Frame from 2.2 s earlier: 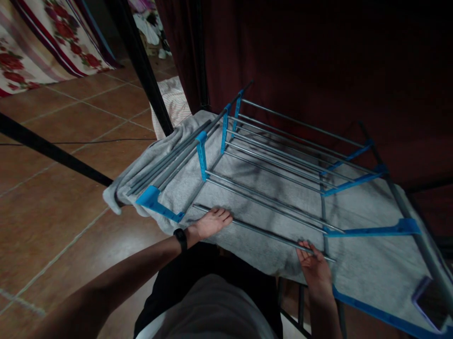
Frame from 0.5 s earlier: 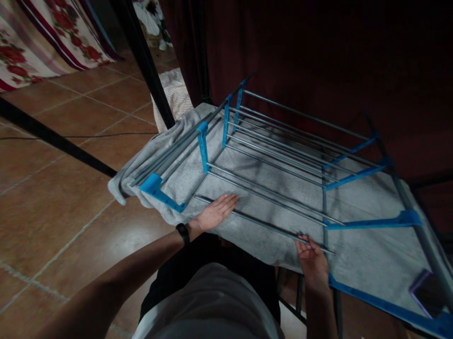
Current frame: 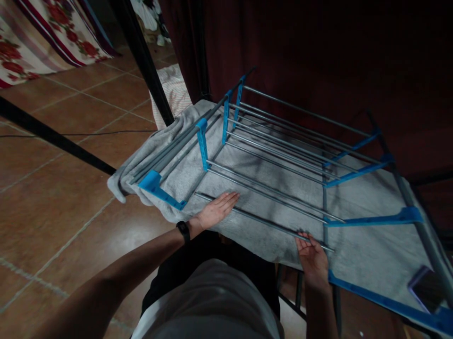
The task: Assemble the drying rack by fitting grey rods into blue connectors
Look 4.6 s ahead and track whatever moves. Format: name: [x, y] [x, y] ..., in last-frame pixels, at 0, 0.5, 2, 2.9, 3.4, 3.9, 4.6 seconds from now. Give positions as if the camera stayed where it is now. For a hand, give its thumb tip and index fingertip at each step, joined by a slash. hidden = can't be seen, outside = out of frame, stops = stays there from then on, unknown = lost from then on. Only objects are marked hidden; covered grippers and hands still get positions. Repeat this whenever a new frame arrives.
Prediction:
right hand: [309, 238]/[310, 237] [309, 239]/[311, 237] [309, 242]/[311, 239] [311, 239]/[312, 239] [311, 234]/[311, 234] [320, 235]/[321, 236] [320, 236]/[319, 236]

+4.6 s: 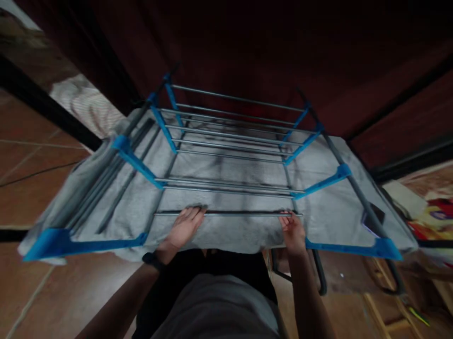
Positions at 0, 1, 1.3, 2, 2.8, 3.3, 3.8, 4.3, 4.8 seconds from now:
right hand: [291, 213]/[290, 213] [290, 213]/[290, 216] [289, 214]/[288, 215] [286, 212]/[289, 212] [285, 216]/[287, 216] [285, 217]/[287, 215] [285, 217]/[286, 216] [285, 217]/[284, 216] [275, 219]/[275, 218]

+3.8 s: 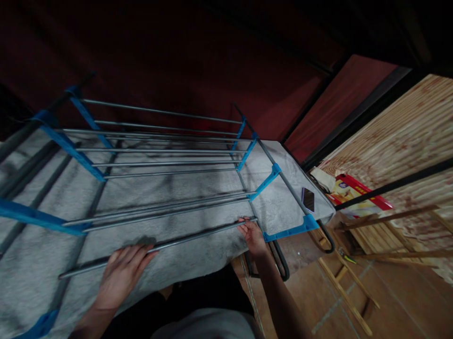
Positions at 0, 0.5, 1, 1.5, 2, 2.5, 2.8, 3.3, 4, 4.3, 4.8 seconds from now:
grey metal rod: [189, 237] [190, 239] [193, 236] [192, 238] [192, 238] [191, 238] [187, 239] [190, 232] [187, 227] [190, 217] [229, 188]
left hand: [153, 258]/[154, 249] [156, 254]/[159, 246] [163, 252]/[165, 245] [165, 250]/[167, 245] [169, 251]/[170, 242] [167, 250]/[170, 244] [164, 251]/[167, 245] [163, 250]/[166, 243] [164, 245]/[166, 235] [166, 238]/[169, 226] [165, 242]/[172, 230]
right hand: [245, 221]/[247, 220] [246, 222]/[245, 221] [237, 227]/[237, 225] [233, 230]/[233, 227] [233, 230]/[234, 227] [233, 230]/[234, 227] [230, 230]/[232, 226] [221, 226]/[222, 223] [202, 223]/[203, 216] [190, 217]/[189, 210] [217, 194]/[218, 183]

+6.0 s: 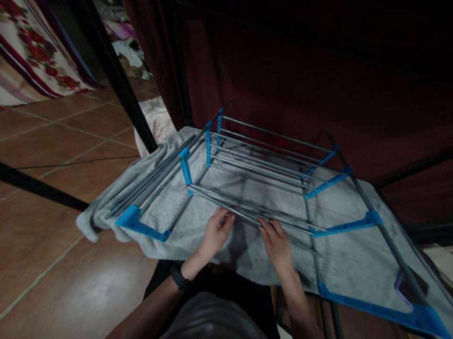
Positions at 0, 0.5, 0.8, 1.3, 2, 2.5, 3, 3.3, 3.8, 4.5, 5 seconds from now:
grey metal rod: [251, 220] [249, 230] [252, 233] [247, 228] [243, 227] [245, 229] [245, 228] [241, 228] [240, 226] [244, 228] [246, 226]
left hand: [234, 217]/[237, 213] [232, 231]/[231, 226] [231, 226]/[231, 224] [222, 220]/[221, 221] [219, 216]/[218, 217] [181, 202]/[178, 200] [175, 201]/[174, 197] [177, 200]/[172, 200] [177, 199]/[172, 200] [175, 202]/[176, 200] [179, 201]/[178, 197]
right hand: [264, 230]/[258, 219] [255, 237]/[248, 227] [256, 239]/[248, 229] [278, 241]/[273, 233] [310, 251]/[314, 250] [312, 252]/[315, 256] [309, 251]/[313, 253] [311, 248]/[313, 254] [313, 247]/[314, 255] [314, 251]/[313, 250] [313, 249]/[312, 251]

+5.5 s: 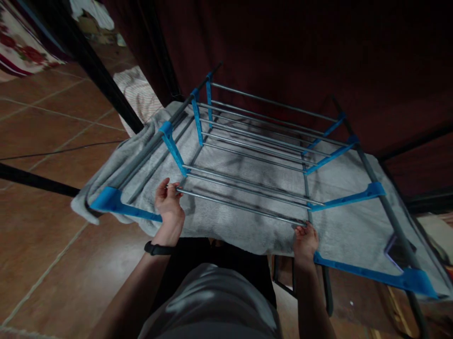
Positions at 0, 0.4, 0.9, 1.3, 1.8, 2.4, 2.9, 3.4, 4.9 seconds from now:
grey metal rod: [242, 207] [242, 207] [243, 206] [246, 206] [253, 211] [252, 211] [251, 213] [251, 214] [246, 211]
left hand: [174, 184]/[169, 181] [181, 189]/[172, 184] [182, 188]/[167, 186] [189, 188]/[179, 189] [204, 195]/[200, 195] [224, 207]/[223, 211] [229, 215]/[236, 209] [228, 215]/[234, 212] [222, 214]/[236, 208]
right hand: [309, 223]/[308, 226] [308, 224]/[309, 225] [304, 223]/[305, 221] [286, 221]/[288, 218] [276, 221]/[279, 222] [274, 220]/[275, 220] [274, 221]/[275, 221] [272, 219]/[273, 218] [273, 218]/[274, 216]

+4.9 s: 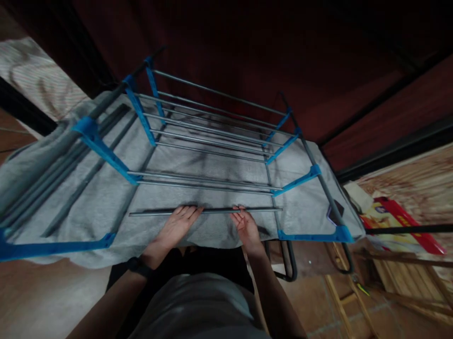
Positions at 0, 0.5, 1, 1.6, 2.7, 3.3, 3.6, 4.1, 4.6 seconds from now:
left hand: [188, 219]/[204, 209] [185, 217]/[200, 208] [191, 218]/[193, 210] stops
right hand: [241, 212]/[243, 210] [249, 207]/[249, 206] [247, 208]/[247, 207] [247, 205]/[247, 209] [246, 207]/[247, 208] [250, 209]/[251, 207] [255, 208]/[255, 206] stops

